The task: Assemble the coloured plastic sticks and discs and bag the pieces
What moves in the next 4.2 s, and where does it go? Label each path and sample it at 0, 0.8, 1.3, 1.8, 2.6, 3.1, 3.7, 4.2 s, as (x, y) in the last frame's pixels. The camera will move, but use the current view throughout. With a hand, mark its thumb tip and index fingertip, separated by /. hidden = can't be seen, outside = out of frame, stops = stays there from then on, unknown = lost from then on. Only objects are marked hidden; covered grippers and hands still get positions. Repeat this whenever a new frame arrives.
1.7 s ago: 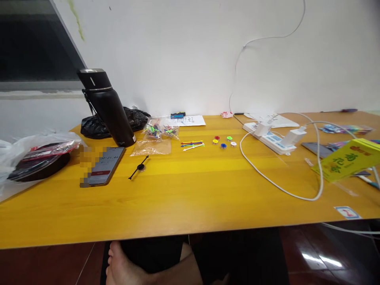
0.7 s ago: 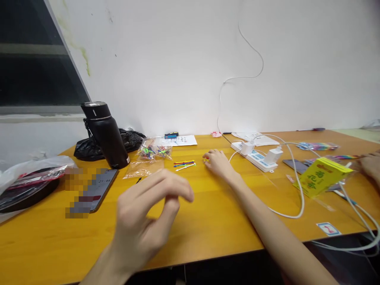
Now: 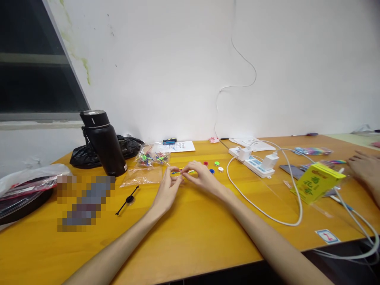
yellow plastic disc: (190, 167) (183, 179) (181, 179) (181, 179) (180, 171) stops
right hand: (183, 175)/(181, 175) (182, 184)/(181, 179) (194, 166)/(193, 167) (192, 166)/(192, 167) (186, 175)/(187, 172) (187, 174)/(187, 174) (188, 171)/(189, 170) (188, 172)/(188, 171)

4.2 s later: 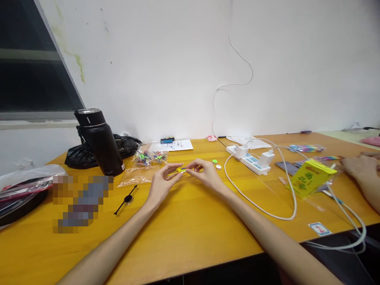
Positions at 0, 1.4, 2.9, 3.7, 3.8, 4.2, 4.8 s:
yellow plastic disc: (179, 169) (187, 175) (119, 200) stops
yellow plastic stick: (177, 172) (186, 180) (117, 202) stops
blue plastic disc: hidden hidden hidden (207, 168) (197, 167) (180, 178) (180, 178)
right hand: (186, 170)/(187, 169) (190, 164)/(189, 164) (205, 160)/(199, 157) (205, 170)/(202, 170) (196, 171)/(193, 169) (188, 169)/(183, 168) (189, 172)/(185, 171)

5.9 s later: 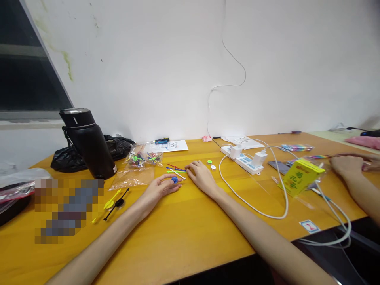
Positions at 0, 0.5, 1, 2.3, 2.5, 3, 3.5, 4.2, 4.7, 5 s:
blue plastic disc: (175, 179) (176, 180) (176, 181) (168, 169) (170, 170) (166, 170) stops
blue plastic stick: (176, 169) (176, 169) (169, 163) (168, 170) (169, 171) (165, 169) (169, 170) stops
left hand: (177, 179)/(178, 177) (177, 179)/(179, 178) (176, 179)/(178, 177) (169, 172)/(168, 164) (171, 173)/(170, 164) (170, 171)/(168, 167) stops
right hand: (188, 170)/(186, 170) (186, 170)/(186, 170) (179, 165)/(180, 166) (179, 174)/(178, 174) (179, 173)/(179, 173) (177, 175)/(176, 176) (171, 186)/(171, 188) (179, 179)/(177, 179) stops

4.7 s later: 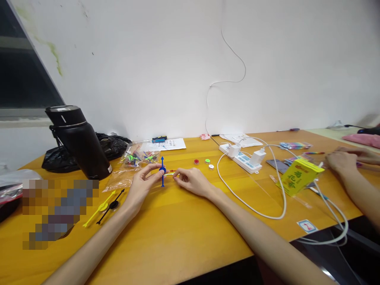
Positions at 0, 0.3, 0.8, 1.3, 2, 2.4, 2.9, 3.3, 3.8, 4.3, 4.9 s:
blue plastic disc: (163, 170) (162, 171) (130, 172) (95, 200) (95, 206) (95, 206) (95, 206) (95, 206) (95, 206) (95, 206) hidden
blue plastic stick: (163, 172) (162, 172) (129, 173) (93, 202) (100, 194) stops
red plastic disc: (196, 162) (196, 162) (196, 162) (196, 162) hidden hidden (185, 165) (171, 177) stops
red plastic stick: (172, 171) (172, 171) (172, 171) (172, 171) (172, 171) (172, 171) (172, 171) (175, 168) (178, 166) (187, 165) (185, 160)
left hand: (164, 172)/(163, 167) (164, 172)/(162, 167) (131, 172)/(127, 161) (99, 202)/(102, 191) unknown

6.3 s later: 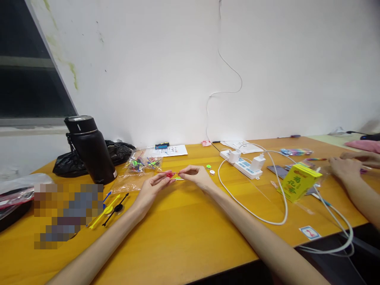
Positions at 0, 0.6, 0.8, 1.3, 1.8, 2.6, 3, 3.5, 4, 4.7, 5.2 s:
red plastic disc: (169, 174) (167, 173) (166, 173) (166, 175) (166, 174) (172, 168) (169, 173) (168, 178) (165, 177) (125, 190) hidden
red plastic stick: (170, 173) (166, 175) (165, 176) (165, 176) (165, 176) (172, 169) (168, 173) (167, 178) (165, 178) (124, 193) (133, 197)
left hand: (170, 177)/(172, 172) (169, 177)/(170, 171) (169, 176)/(168, 169) (168, 176)/(168, 172) (169, 178)/(168, 172) (171, 179)/(171, 168) (167, 175)/(166, 172) (169, 177)/(170, 174) (166, 175)/(163, 170) (128, 191)/(127, 178) (137, 201)/(138, 200)
right hand: (180, 176)/(180, 174) (180, 178)/(177, 179) (179, 179)/(176, 179) (178, 182)/(175, 181) (177, 183)/(175, 182) (173, 181)/(174, 183) (171, 188)/(172, 189) (171, 192)/(172, 192) (174, 184)/(175, 189) (178, 180)/(177, 187) (177, 181)/(177, 187)

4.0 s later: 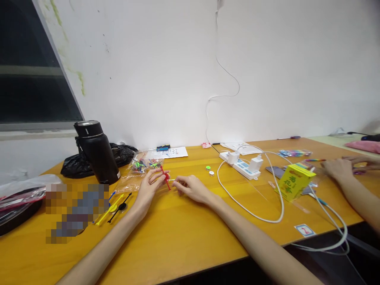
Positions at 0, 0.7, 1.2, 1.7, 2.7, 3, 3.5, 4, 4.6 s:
red plastic disc: (166, 177) (128, 189) hidden hidden (133, 203) stops
red plastic stick: (165, 177) (128, 191) (136, 196) (131, 208) (131, 203) stops
green plastic disc: (208, 168) (208, 168) (208, 168) (208, 168) (185, 175) (175, 178) (171, 183) (169, 180) (169, 179)
left hand: (166, 175)/(164, 171) (131, 190)/(130, 178) (140, 199)/(140, 199) (138, 200)/(138, 196) (176, 187)/(178, 181) (178, 186)/(177, 180) (177, 184)/(176, 181) (175, 181)/(175, 180) (174, 180)/(175, 179)
right hand: (174, 183)/(175, 189) (178, 180)/(177, 187) (177, 181)/(177, 187) (185, 175)/(183, 178) (204, 169)/(199, 168) (178, 181)/(173, 176) (188, 174)/(182, 173) (187, 177)/(187, 178) (190, 173)/(190, 174)

